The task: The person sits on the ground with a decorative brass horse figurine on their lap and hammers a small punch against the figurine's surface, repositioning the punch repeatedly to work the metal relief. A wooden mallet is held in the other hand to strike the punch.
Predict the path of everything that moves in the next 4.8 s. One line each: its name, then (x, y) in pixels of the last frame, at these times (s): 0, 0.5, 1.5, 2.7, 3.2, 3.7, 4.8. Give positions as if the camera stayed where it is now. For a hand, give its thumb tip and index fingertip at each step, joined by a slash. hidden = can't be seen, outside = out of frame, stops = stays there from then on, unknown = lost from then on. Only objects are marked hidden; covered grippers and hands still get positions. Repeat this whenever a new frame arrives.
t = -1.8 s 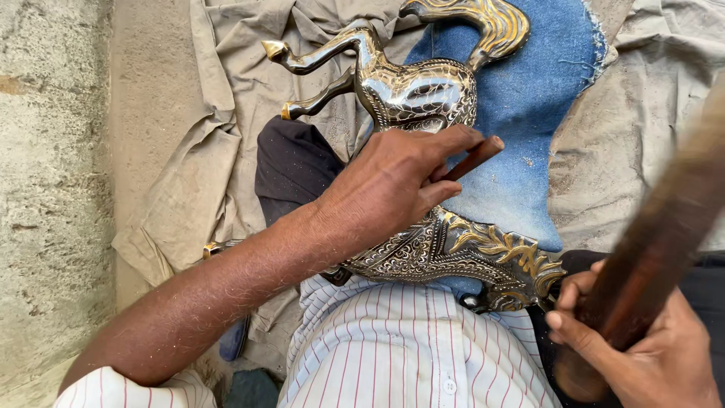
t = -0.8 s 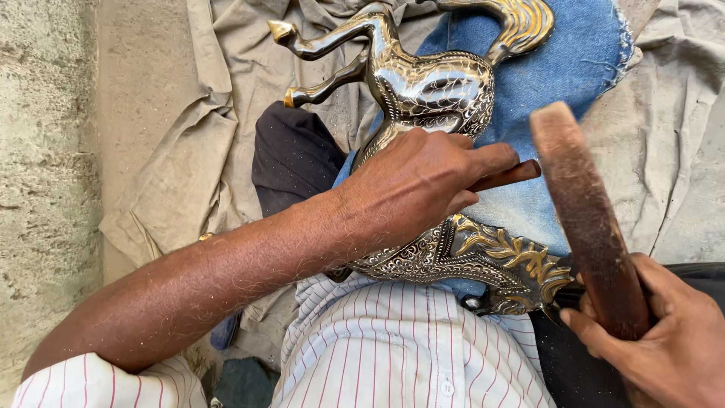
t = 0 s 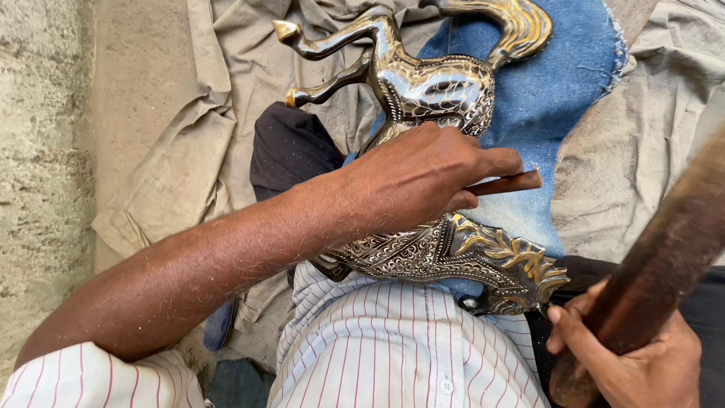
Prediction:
dark wooden mallet stick: (657, 261) (655, 283) (601, 250) (649, 171) outside (592, 71) (569, 78)
small metal punch: (498, 185) (504, 221) (526, 213) (595, 112) (483, 81) (468, 102) (466, 100)
left hand: (475, 209)/(510, 173) (477, 241)/(508, 208) (496, 234)/(551, 197) (555, 140)/(628, 93) (502, 111)/(489, 56) (480, 125)/(467, 84) (472, 127)/(468, 70)
right hand: (561, 322)/(583, 300) (553, 357)/(577, 343) (554, 331)/(583, 302) (597, 264)/(625, 228) (648, 234)/(676, 196) (688, 139)/(702, 63) (653, 131)/(663, 60)

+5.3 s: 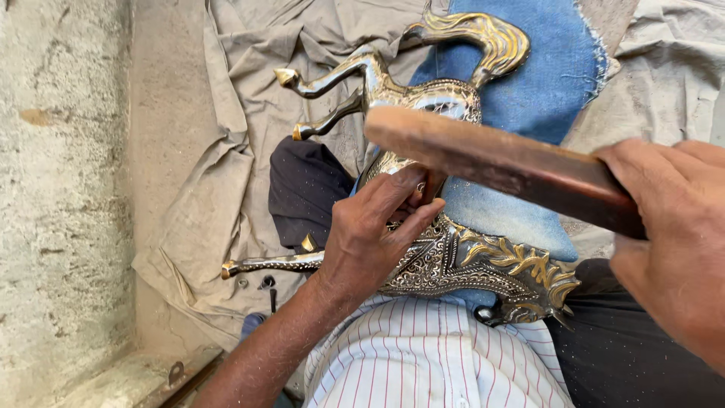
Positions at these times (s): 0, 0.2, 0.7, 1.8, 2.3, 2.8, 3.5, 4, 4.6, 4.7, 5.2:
dark wooden mallet stick: (521, 170) (524, 163) (526, 167) (536, 146) (558, 59) (608, 34) (534, 143) (522, 152) (515, 158) (509, 159) (492, 163)
small metal punch: (432, 188) (435, 181) (438, 179) (404, 172) (392, 186) (397, 193) (435, 335) (431, 331) (380, 248) (379, 242) (384, 207)
left hand: (438, 209)/(426, 163) (440, 207)/(430, 160) (439, 202)/(432, 154) (422, 194)/(407, 154) (419, 203)/(396, 172) (418, 213)/(396, 175) (466, 378)/(478, 322) (456, 350)/(449, 310) (408, 273)/(385, 234) (402, 266)/(384, 228) (396, 232)/(389, 186)
right hand: (612, 222)/(597, 168) (610, 211)/(605, 154) (617, 216)/(608, 160) (616, 220)/(617, 163) (589, 193)/(600, 129) (560, 129)/(560, 70) (640, 188)/(631, 156) (607, 205)/(603, 170) (592, 208)/(602, 179) (586, 209)/(594, 182) (553, 203)/(571, 183)

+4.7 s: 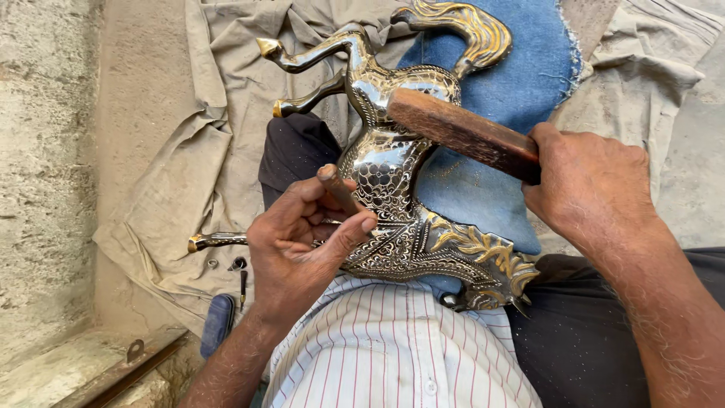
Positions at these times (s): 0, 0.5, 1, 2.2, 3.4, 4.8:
dark wooden mallet stick: (473, 137) (459, 141) (580, 248) (576, 259) (543, 195) (605, 259)
small metal punch: (343, 195) (351, 164) (417, 166) (421, 174) (417, 144) (430, 128)
left hand: (363, 218)/(349, 183) (360, 188)/(356, 145) (402, 187)/(432, 151) (401, 195)/(436, 162) (398, 171)/(429, 128) (413, 155)/(432, 121)
right hand: (537, 186)/(545, 162) (510, 180)/(526, 164) (515, 263)/(553, 186) (492, 283)/(515, 269) (491, 265)/(508, 249) (524, 272)/(564, 243)

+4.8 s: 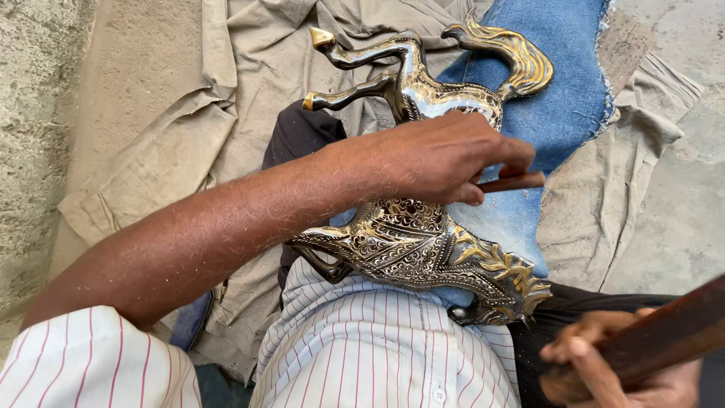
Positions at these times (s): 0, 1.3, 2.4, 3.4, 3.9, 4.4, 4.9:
dark wooden mallet stick: (663, 338) (642, 260) (602, 275) (559, 284) (572, 294) (635, 348) (625, 391)
small metal punch: (504, 184) (497, 210) (483, 229) (470, 242) (465, 253) (467, 268) (458, 283)
left hand: (478, 206)/(509, 177) (470, 229)/(505, 204) (456, 249)/(482, 222) (448, 257)/(473, 232) (443, 260)/(461, 242) (446, 284)/(474, 260) (434, 301)/(467, 279)
right hand: (571, 337)/(615, 313) (549, 343)/(574, 317) (542, 350)/(566, 325) (539, 363)/(558, 347) (530, 374)/(550, 356) (546, 382)/(571, 369) (526, 385)/(557, 372)

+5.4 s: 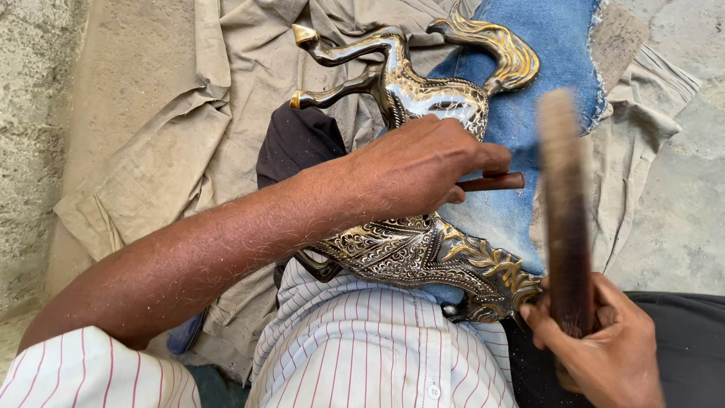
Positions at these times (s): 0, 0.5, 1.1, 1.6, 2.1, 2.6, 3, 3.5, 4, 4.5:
dark wooden mallet stick: (566, 227) (650, 282) (578, 263) (601, 261) (630, 332) (646, 283) (628, 280) (612, 248) (658, 284) (650, 234)
small metal punch: (485, 182) (482, 195) (467, 215) (467, 227) (382, 144) (342, 233) (358, 219) (375, 222) (400, 201) (417, 109)
engraved brass horse figurine: (406, 179) (406, 179) (406, 179) (406, 179) (406, 179) (406, 179) (406, 179) (406, 186) (431, 184) (437, 170)
left hand: (462, 201)/(476, 172) (459, 215)/(485, 186) (443, 237)/(480, 212) (433, 238)/(468, 220) (370, 191)/(377, 125) (348, 244)/(339, 226) (360, 230)/(354, 220) (378, 229)/(379, 212) (396, 213)/(400, 185) (430, 132)/(425, 116)
right hand: (534, 309)/(552, 283) (572, 303)/(602, 288) (529, 327)/(544, 321) (508, 325)/(535, 318) (543, 328)/(576, 321) (538, 321)/(567, 297) (546, 321)/(568, 295) (540, 307)/(565, 269) (573, 313)/(610, 276) (584, 273)/(598, 252)

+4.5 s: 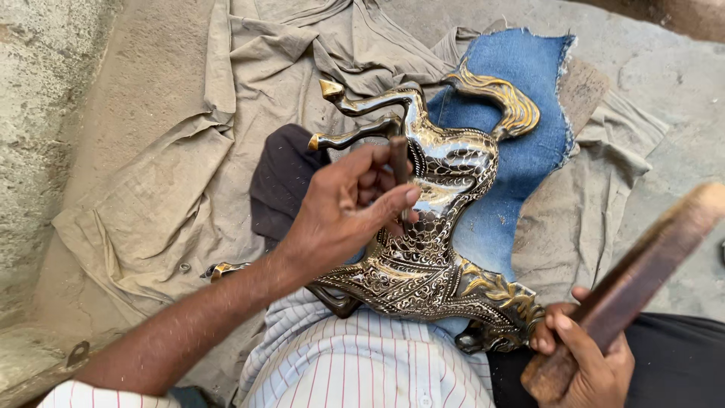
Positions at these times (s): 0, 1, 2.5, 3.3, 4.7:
dark wooden mallet stick: (629, 289) (638, 324) (597, 175) (569, 200) (620, 165)
small metal punch: (400, 170) (464, 217) (476, 212) (473, 210) (512, 206)
engraved brass horse figurine: (421, 221) (459, 220) stops
left hand: (412, 194)/(408, 175) (452, 250)/(488, 200) (490, 237)/(485, 193) (479, 232)/(476, 183) (509, 233)/(514, 185)
right hand: (567, 326)/(580, 304) (590, 343)/(602, 321) outside (694, 246)/(687, 189) (690, 249)/(719, 203)

